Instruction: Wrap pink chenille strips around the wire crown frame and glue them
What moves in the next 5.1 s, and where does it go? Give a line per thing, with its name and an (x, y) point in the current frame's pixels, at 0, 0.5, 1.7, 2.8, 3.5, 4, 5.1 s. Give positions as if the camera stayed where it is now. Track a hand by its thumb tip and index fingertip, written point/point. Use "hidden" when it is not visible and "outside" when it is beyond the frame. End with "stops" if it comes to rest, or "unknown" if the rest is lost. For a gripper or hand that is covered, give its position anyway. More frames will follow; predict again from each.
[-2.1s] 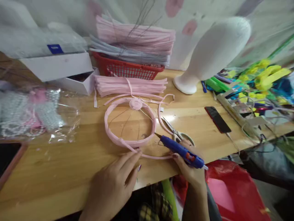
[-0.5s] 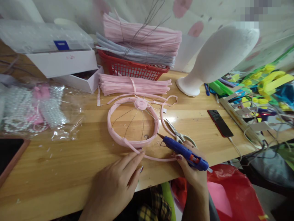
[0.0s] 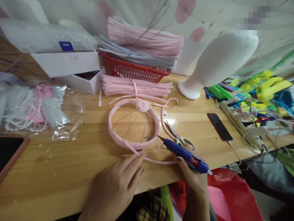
pink-wrapped wire crown frame: (134, 124) (134, 124) (134, 124) (134, 124) (140, 127) (138, 128) (130, 144)
blue hot glue gun: (186, 155) (187, 156) (190, 154) (215, 137) stops
pink chenille strip: (156, 161) (156, 161) (157, 162) (148, 158) (160, 145) (158, 140) hidden
left hand: (138, 167)/(145, 155) (137, 167)/(145, 156) (136, 168)/(144, 156) (136, 169)/(148, 157) (154, 120)/(159, 114) (144, 119)/(153, 123) (136, 107)/(154, 101)
right hand: (175, 154)/(180, 162) (175, 154)/(179, 162) (178, 154)/(178, 159) (154, 160)/(150, 159) (159, 142)/(163, 148) (162, 139)/(158, 142) (172, 161)/(160, 153)

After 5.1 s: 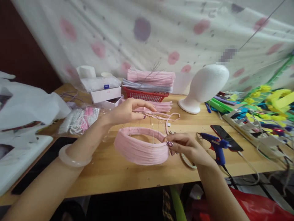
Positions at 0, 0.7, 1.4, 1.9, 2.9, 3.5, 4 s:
pink-wrapped wire crown frame: (142, 142) (140, 144) (136, 142) (135, 141) (135, 137) (134, 138) (141, 140)
left hand: (146, 114)/(155, 111) (135, 146)/(141, 145) (137, 144)/(135, 139) (136, 141)/(135, 137) (133, 139)/(133, 140) (131, 140)/(131, 135) (134, 139)/(134, 138)
right hand: (168, 143)/(163, 146) (161, 145)/(158, 149) (161, 146)/(150, 143) (165, 144)/(149, 141) (158, 143)/(158, 140) (155, 144)/(153, 141) (159, 143)/(159, 147)

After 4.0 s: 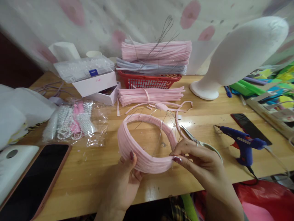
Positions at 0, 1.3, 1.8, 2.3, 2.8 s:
left hand: (137, 153)/(137, 146) (155, 160)/(155, 153) (150, 156)/(152, 151) (149, 154)/(148, 151) (149, 156)/(146, 153)
right hand: (173, 156)/(173, 161) (165, 159)/(161, 163) (167, 158)/(160, 159) (165, 157)/(159, 159) (161, 165)/(157, 167)

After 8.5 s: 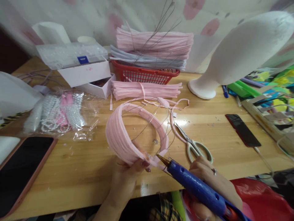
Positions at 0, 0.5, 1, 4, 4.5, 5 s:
blue hot glue gun: (201, 190) (208, 192) (214, 194) (230, 139) stops
pink chenille strip: (158, 166) (152, 162) (150, 163) (153, 177) (160, 158) (168, 148)
left hand: (150, 158)/(142, 161) (127, 151)/(126, 149) (124, 149)/(120, 145) (127, 148)/(123, 145) (127, 147)/(122, 142) (122, 148)/(123, 137)

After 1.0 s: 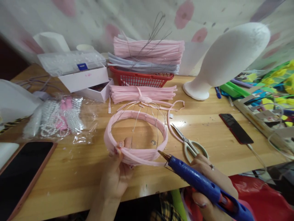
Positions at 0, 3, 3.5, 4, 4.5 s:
blue hot glue gun: (204, 185) (222, 136) stops
pink chenille strip: (148, 163) (151, 174) (157, 156) (164, 147) (164, 145)
left hand: (123, 149)/(119, 146) (125, 148)/(122, 146) (125, 147)/(121, 143) (121, 148)/(121, 138) (120, 142)/(120, 137)
right hand: (199, 204)/(189, 184) (180, 197)/(175, 173) (170, 158)/(165, 170) (165, 146)/(170, 151) (166, 145)/(171, 149)

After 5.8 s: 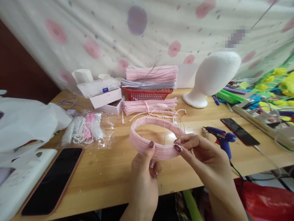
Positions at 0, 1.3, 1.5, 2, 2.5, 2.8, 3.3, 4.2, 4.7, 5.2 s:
pink-wrapped wire crown frame: (156, 137) (159, 133) (165, 140) (166, 148) (167, 149) (168, 150) (167, 150) (165, 147) (162, 151) (160, 151)
left hand: (157, 142)/(153, 153) (158, 149)/(152, 150) (144, 158)/(133, 146) (149, 155)/(149, 137) (158, 160)/(146, 137) (158, 158)/(147, 141) (158, 159)/(148, 144) (150, 154)/(144, 143) (168, 170)/(156, 150) (159, 165)/(154, 151)
right hand: (177, 148)/(182, 153) (183, 138)/(186, 142) (192, 138)/(194, 141) (196, 141)/(197, 145) (197, 141)/(198, 144) (197, 141)/(198, 144) (196, 140)/(198, 143) (195, 139)/(196, 143) (190, 144)/(192, 148) (189, 145)/(190, 149)

